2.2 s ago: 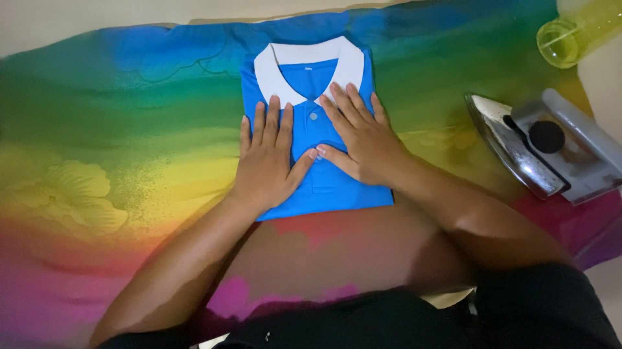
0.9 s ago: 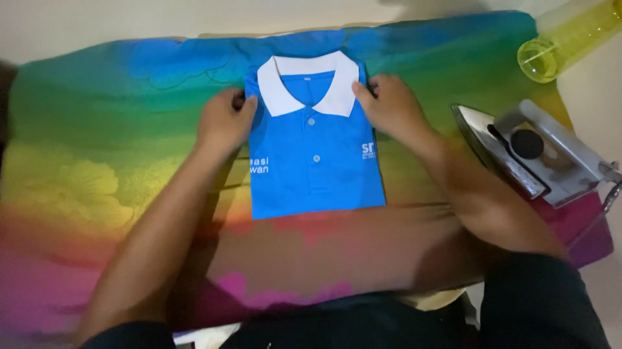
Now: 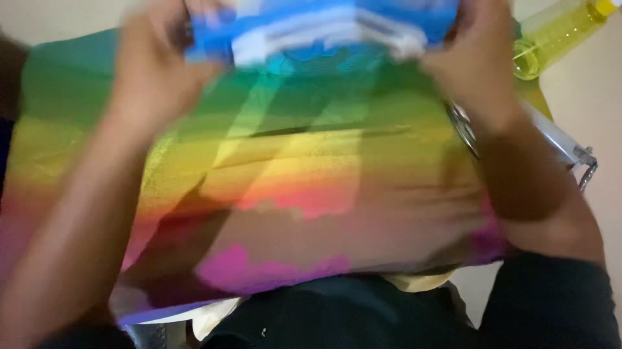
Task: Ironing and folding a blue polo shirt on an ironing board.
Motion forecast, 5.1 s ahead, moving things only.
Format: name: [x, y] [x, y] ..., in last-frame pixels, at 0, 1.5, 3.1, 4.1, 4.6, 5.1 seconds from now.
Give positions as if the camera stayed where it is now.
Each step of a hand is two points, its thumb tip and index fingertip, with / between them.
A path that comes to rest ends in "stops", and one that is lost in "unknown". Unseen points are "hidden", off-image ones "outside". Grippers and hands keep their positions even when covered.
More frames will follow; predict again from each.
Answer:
blue polo shirt with white collar: [321, 27] [303, 121] stops
grey and chrome clothes iron: [525, 136] [332, 137] [384, 91] [417, 167] [420, 130] [415, 82]
left hand: [223, 75]/[223, 56] [299, 234]/[284, 186] [280, 238]/[258, 184] [296, 145]/[286, 105] unknown
right hand: [397, 50]/[425, 27] [296, 137]/[336, 125] [359, 66]/[382, 51] [387, 176]/[424, 169] [393, 105]/[397, 98] [376, 54]/[417, 63]

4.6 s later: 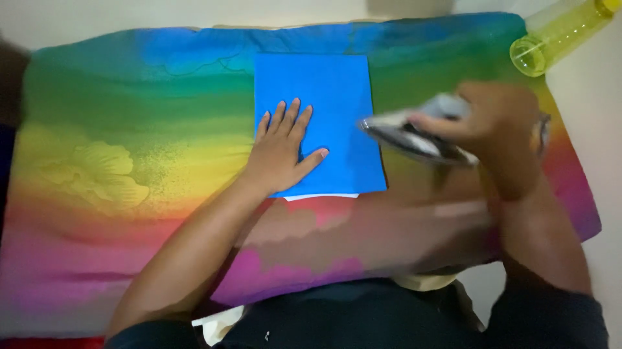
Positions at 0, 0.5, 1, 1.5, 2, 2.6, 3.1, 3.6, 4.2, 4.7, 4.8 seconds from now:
blue polo shirt with white collar: [317, 124] [317, 124] [317, 124] [317, 124] [317, 124] [323, 119] [332, 78] [313, 130] [322, 134] stops
grey and chrome clothes iron: [449, 131] [432, 82] [509, 90] [512, 82] stops
right hand: [414, 105]/[419, 98] [390, 54]/[431, 63] [480, 52]/[522, 59] [343, 221]/[344, 172] [364, 193]/[360, 171] [370, 184]/[366, 167] unknown

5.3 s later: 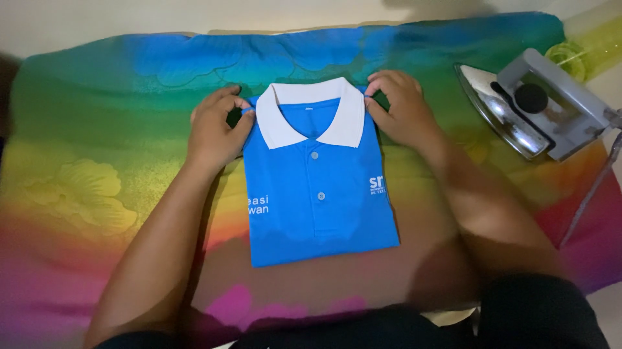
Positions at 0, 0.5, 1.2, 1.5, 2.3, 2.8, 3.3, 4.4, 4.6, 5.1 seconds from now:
grey and chrome clothes iron: [534, 105] [534, 105] [534, 105] [534, 105] [501, 96] [412, 127] [413, 129] [428, 132] [421, 137] [415, 154]
left hand: [252, 112]/[249, 111] [250, 112]/[249, 110] [246, 111]/[246, 110] [246, 111]/[249, 109] [255, 116]/[250, 115] [261, 124]/[247, 113] [318, 172]/[319, 166] [332, 183]/[335, 136] [320, 173]/[313, 118] [323, 169]/[339, 143]
right hand: [367, 101]/[369, 97] [365, 101]/[367, 96] [365, 99]/[363, 95] [404, 79]/[406, 64] [478, 43]/[505, 57] [366, 113]/[405, 107] [365, 128]/[407, 112] [372, 114]/[412, 96] [379, 130]/[415, 119] [380, 166]/[405, 141]

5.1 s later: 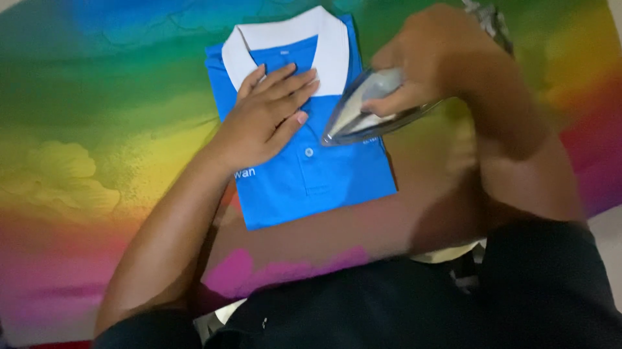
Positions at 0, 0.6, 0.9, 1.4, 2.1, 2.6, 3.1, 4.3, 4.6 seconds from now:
grey and chrome clothes iron: [403, 89] [383, 103] [404, 118] [395, 169] [333, 126] [300, 198] [341, 89] [502, 25] [502, 25]
left hand: [301, 115]/[318, 83] [296, 113]/[313, 79] [300, 120]/[312, 81] [293, 120]/[304, 81] [222, 91]/[222, 58] [222, 92]/[222, 60] [230, 102]/[223, 56] [217, 83]/[218, 91] [230, 83]/[221, 94]
right hand: [366, 107]/[393, 77] [342, 104]/[378, 80] [360, 123]/[395, 102] [365, 198]/[392, 165] [298, 134]/[332, 94] [276, 235]/[291, 192] [309, 93]/[348, 66] [360, 26]/[388, 49] [334, 47]/[360, 70]

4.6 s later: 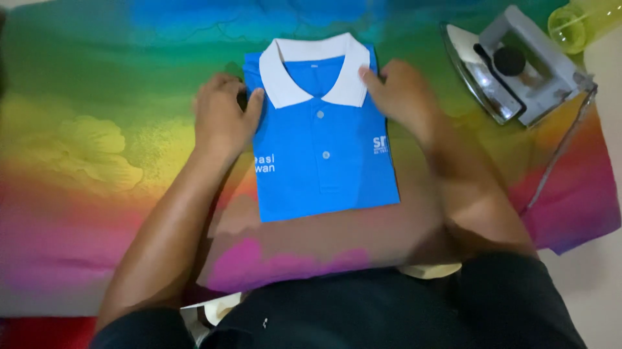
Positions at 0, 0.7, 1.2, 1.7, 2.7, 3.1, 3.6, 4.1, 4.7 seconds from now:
blue polo shirt with white collar: [322, 131] [318, 104] [322, 114] [322, 114] [322, 114] [322, 114] [322, 114] [320, 113] [330, 120]
left hand: [261, 91]/[249, 100] [255, 73]/[206, 27] [306, 113]/[279, 63] [306, 113]/[280, 63] [306, 115]/[280, 62] [305, 114]/[281, 63] [302, 111]/[282, 62] [339, 202]/[349, 159] [357, 208]/[356, 183]
right hand: [361, 71]/[382, 94] [371, 51]/[386, 41] [322, 92]/[337, 46] [323, 92]/[337, 46] [322, 94]/[337, 45] [323, 94]/[337, 45] [388, 46]/[388, 40] [361, 52]/[371, 48] [381, 50]/[398, 28]

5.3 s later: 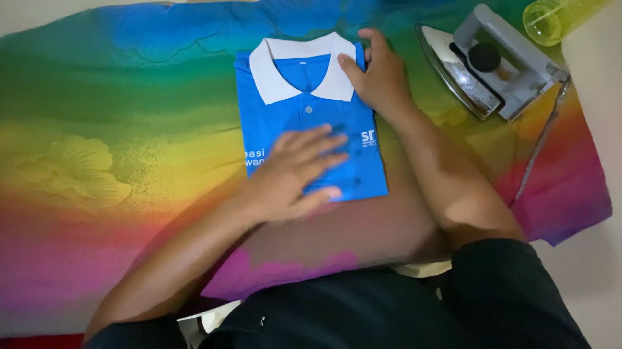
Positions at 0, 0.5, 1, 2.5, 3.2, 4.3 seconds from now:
grey and chrome clothes iron: [488, 64] [488, 64] [488, 64] [485, 65] [452, 64] [383, 111]
left hand: [336, 192]/[349, 156] [291, 132]/[277, 93] [291, 133]/[278, 93] [294, 134]/[285, 94] [309, 151]/[311, 109] [313, 157]/[307, 108]
right hand: [341, 55]/[359, 35] [343, 59]/[363, 35] [345, 59]/[361, 38] [448, 0]/outside [437, 17]/[458, 38] [346, 111]/[375, 97]

